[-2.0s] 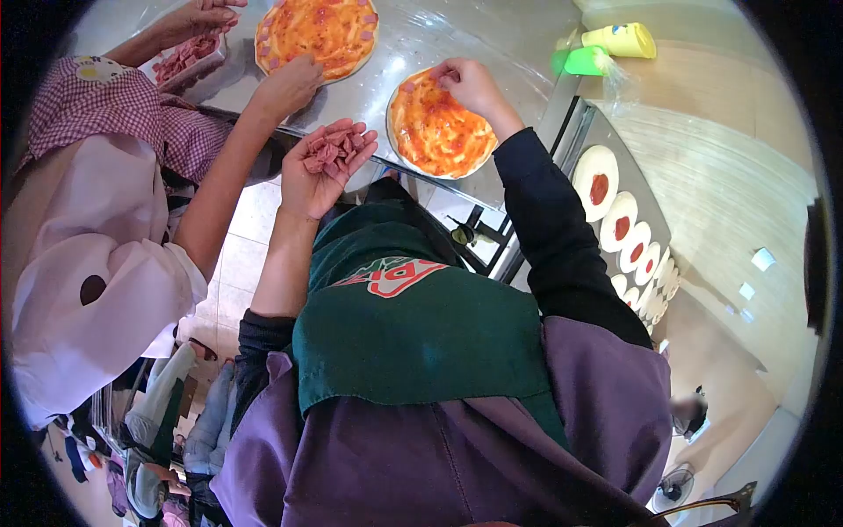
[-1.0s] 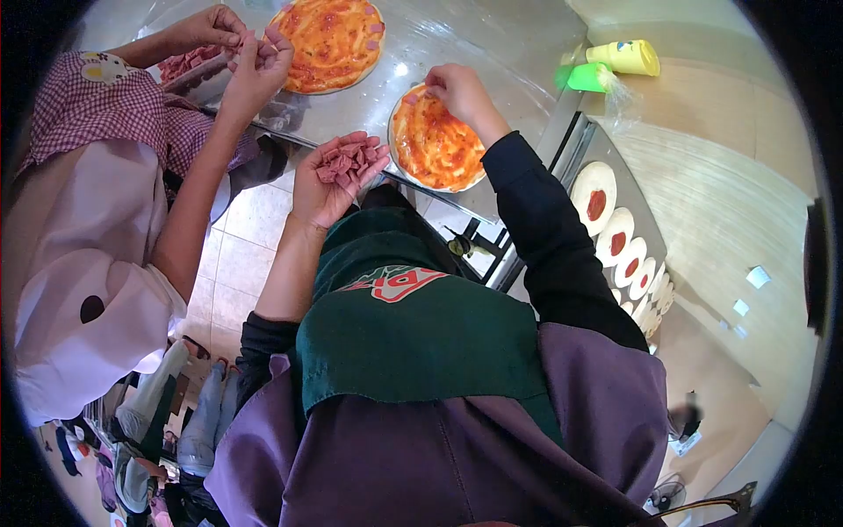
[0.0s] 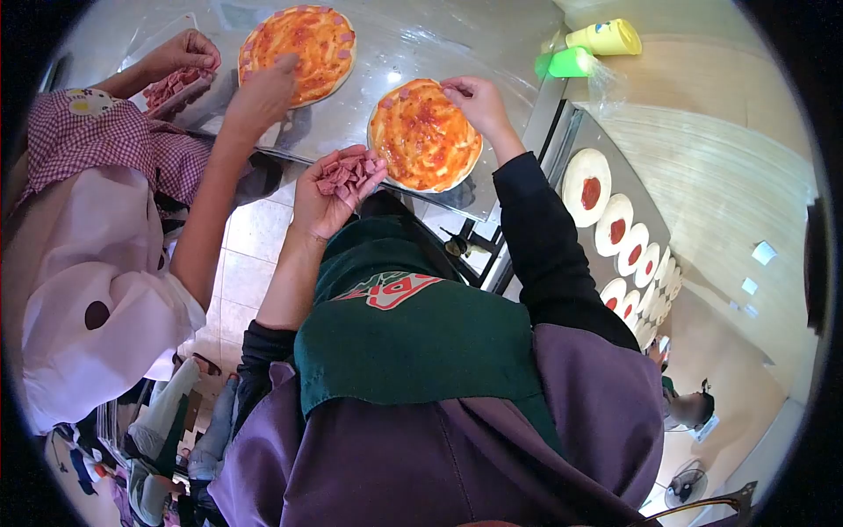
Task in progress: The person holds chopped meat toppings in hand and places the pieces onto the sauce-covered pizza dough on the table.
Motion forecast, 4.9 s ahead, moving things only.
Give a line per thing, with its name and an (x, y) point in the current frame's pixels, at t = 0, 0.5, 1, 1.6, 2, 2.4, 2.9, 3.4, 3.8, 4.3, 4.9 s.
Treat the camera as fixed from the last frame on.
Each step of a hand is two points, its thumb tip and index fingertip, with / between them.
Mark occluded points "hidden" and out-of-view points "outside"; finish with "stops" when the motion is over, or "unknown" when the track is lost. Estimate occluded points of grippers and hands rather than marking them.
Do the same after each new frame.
handful of chopped pink meat: (346, 175) (353, 177) (355, 178) (359, 180) (361, 180) (372, 168) (378, 159) (387, 164) (396, 166) (394, 160) (349, 198)
left hand: (334, 153)/(362, 149) (340, 152)/(367, 149) (341, 157)/(369, 154) (347, 157)/(375, 156) (348, 158)/(377, 155) (357, 145)/(390, 142) (366, 135)/(397, 131) (380, 136)/(407, 130) (382, 133)/(410, 137) (375, 127)/(413, 135) (328, 172)/(366, 174)
right hand: (446, 90)/(445, 86) (437, 87)/(438, 83) (427, 85)/(430, 81) (449, 91)/(452, 86) (463, 97)/(465, 96) (474, 103)/(475, 100) (416, 152)/(410, 138) (396, 148)/(390, 139) (399, 149)/(394, 140) (407, 123)/(407, 116) (385, 126)/(388, 119)

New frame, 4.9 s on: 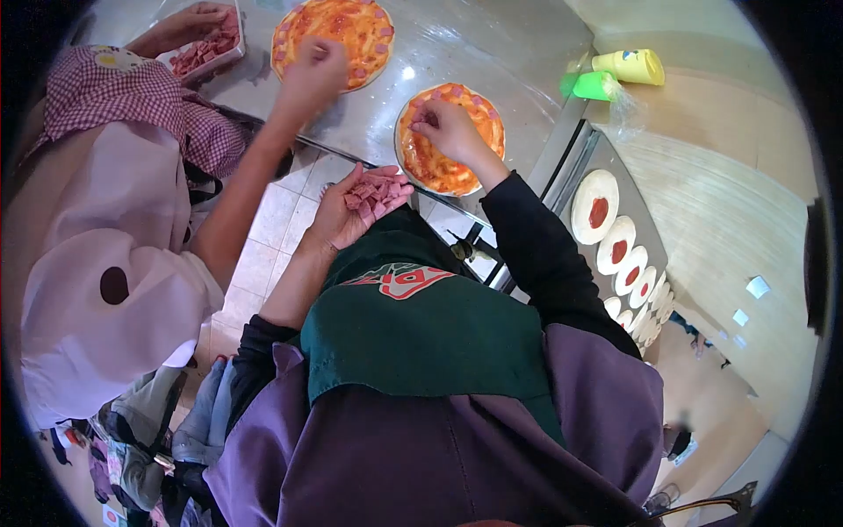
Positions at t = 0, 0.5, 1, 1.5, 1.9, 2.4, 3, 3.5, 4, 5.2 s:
handful of chopped pink meat: (375, 191) (369, 203) (366, 208) (368, 212) (372, 212) (372, 217) (367, 205) (382, 190) (390, 187) (394, 163)
left hand: (357, 163)/(395, 170) (350, 172)/(387, 180) (348, 176)/(385, 184) (351, 178)/(388, 187) (354, 179)/(391, 187) (354, 185)/(390, 194) (348, 175)/(386, 182) (374, 157)/(402, 163) (387, 155)/(412, 161) (385, 137)/(416, 139)
right hand: (416, 125)/(420, 118) (414, 124)/(418, 117) (416, 140)/(420, 132) (418, 145)/(423, 137) (418, 151)/(423, 145) (418, 140)/(423, 131) (420, 158)/(420, 150) (403, 184)/(398, 170) (405, 181)/(405, 167) (423, 147)/(414, 133)

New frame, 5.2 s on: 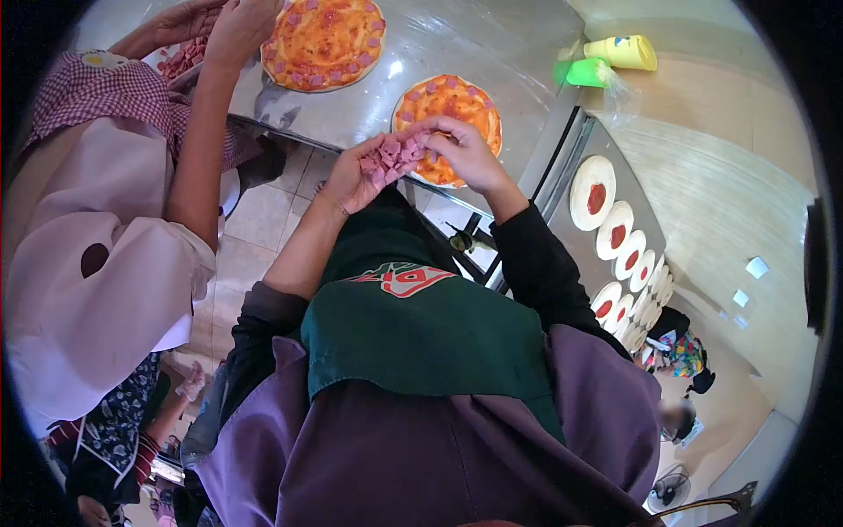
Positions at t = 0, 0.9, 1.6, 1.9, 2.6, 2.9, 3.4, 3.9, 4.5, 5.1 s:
handful of chopped pink meat: (393, 158) (385, 165) (365, 162) (351, 166) (342, 180) (340, 182) (335, 191) (330, 195) (334, 200) (331, 205)
left hand: (382, 132)/(414, 132) (375, 141)/(402, 147) (352, 140)/(381, 143) (337, 142)/(365, 144) (329, 155)/(355, 158) (328, 158)/(352, 163) (325, 164)/(348, 169) (320, 170)/(347, 176) (327, 173)/(350, 182) (325, 178)/(346, 187)
right hand: (422, 140)/(412, 127) (410, 156)/(417, 147) (425, 139)/(417, 136) (421, 141)/(415, 140) (421, 148)/(416, 140) (430, 152)/(426, 143) (426, 171)/(429, 163) (438, 166)/(442, 160) (454, 176)/(454, 169) (445, 177)/(448, 173)

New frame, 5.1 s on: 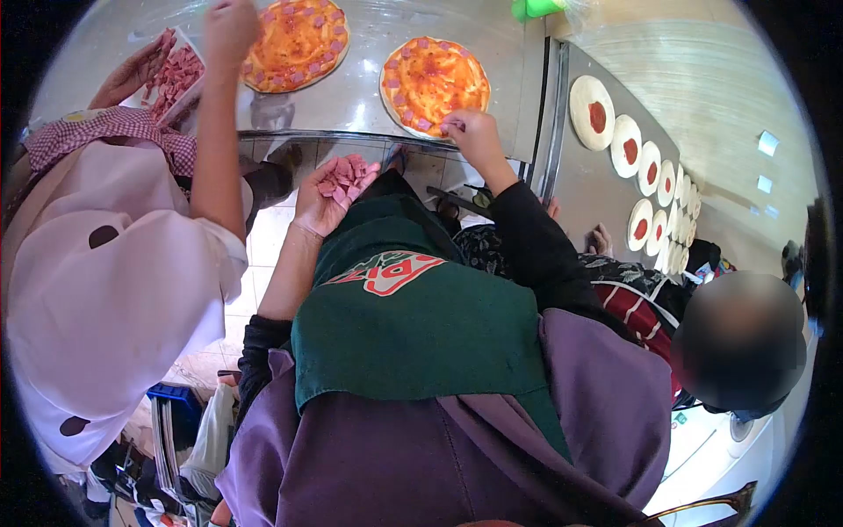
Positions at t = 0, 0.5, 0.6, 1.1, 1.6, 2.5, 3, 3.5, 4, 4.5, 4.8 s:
handful of chopped pink meat: (345, 180) (346, 180) (347, 179) (353, 175) (362, 168) (379, 141) (388, 125) (397, 117) (400, 115) stops
left hand: (331, 157)/(355, 160) (334, 157)/(359, 159) (335, 156)/(360, 158) (341, 151)/(366, 153) (350, 143)/(375, 146) (367, 117)/(391, 121) (375, 103)/(399, 105) (382, 95)/(406, 98) (384, 93)/(408, 95) stops
right hand: (446, 127)/(447, 122) (462, 123)/(465, 119) (461, 124)/(463, 119) (484, 116)/(484, 112) (486, 116)/(485, 112) (505, 104)/(506, 97) (499, 101)/(502, 95) (495, 98)/(495, 96) (501, 90)/(501, 87) (491, 84)/(490, 79) (496, 78)/(495, 76)

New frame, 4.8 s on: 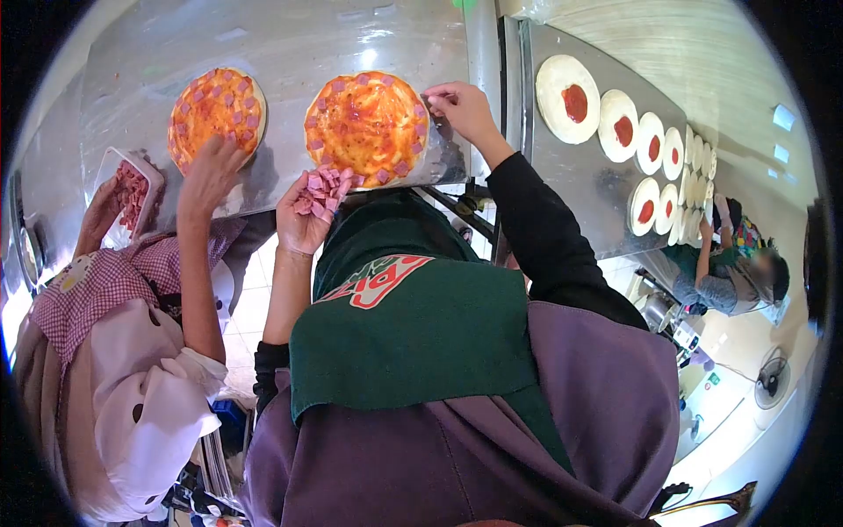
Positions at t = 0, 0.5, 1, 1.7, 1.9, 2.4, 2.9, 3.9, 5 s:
handful of chopped pink meat: (323, 192) (318, 194) (328, 172) (340, 166) (333, 168) (300, 204) (285, 226) (292, 228) (318, 291)
left hand: (302, 173)/(326, 167) (298, 174)/(322, 167) (306, 154)/(330, 147) (322, 145)/(348, 136) (313, 150)/(342, 138) (280, 191)/(304, 173) (266, 217)/(287, 196) (272, 213)/(297, 196) (300, 270)/(315, 261)
right hand: (428, 102)/(427, 98) (414, 91)/(413, 83) (407, 88)/(412, 79) (359, 137)/(361, 127) (363, 121)/(365, 116) (353, 105)/(353, 101) (345, 106)/(338, 97) (332, 115)/(335, 107) (323, 284)/(327, 267)

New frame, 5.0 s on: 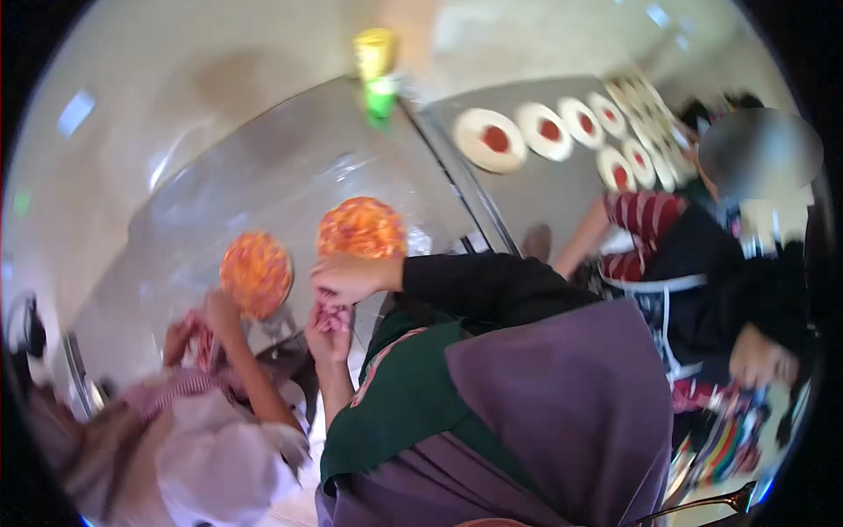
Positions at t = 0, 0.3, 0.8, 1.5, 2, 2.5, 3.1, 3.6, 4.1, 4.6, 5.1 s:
handful of chopped pink meat: (332, 316) (346, 309) (344, 278) (320, 296) (318, 308) (323, 315) (327, 319) stops
left hand: (317, 305)/(323, 294) (319, 292)/(329, 279) (274, 246)/(282, 228) (305, 287)/(318, 274) (304, 300)/(315, 286) (309, 309)/(320, 294) stops
right hand: (328, 303)/(328, 291) (345, 292)/(343, 284) (347, 229)/(341, 230) (329, 224)/(327, 219) (333, 237)/(332, 234) (330, 238)/(330, 238) (338, 244)/(336, 243) (348, 242)/(343, 241) (348, 248)/(344, 246) (359, 240)/(357, 240) (366, 230)/(360, 227)

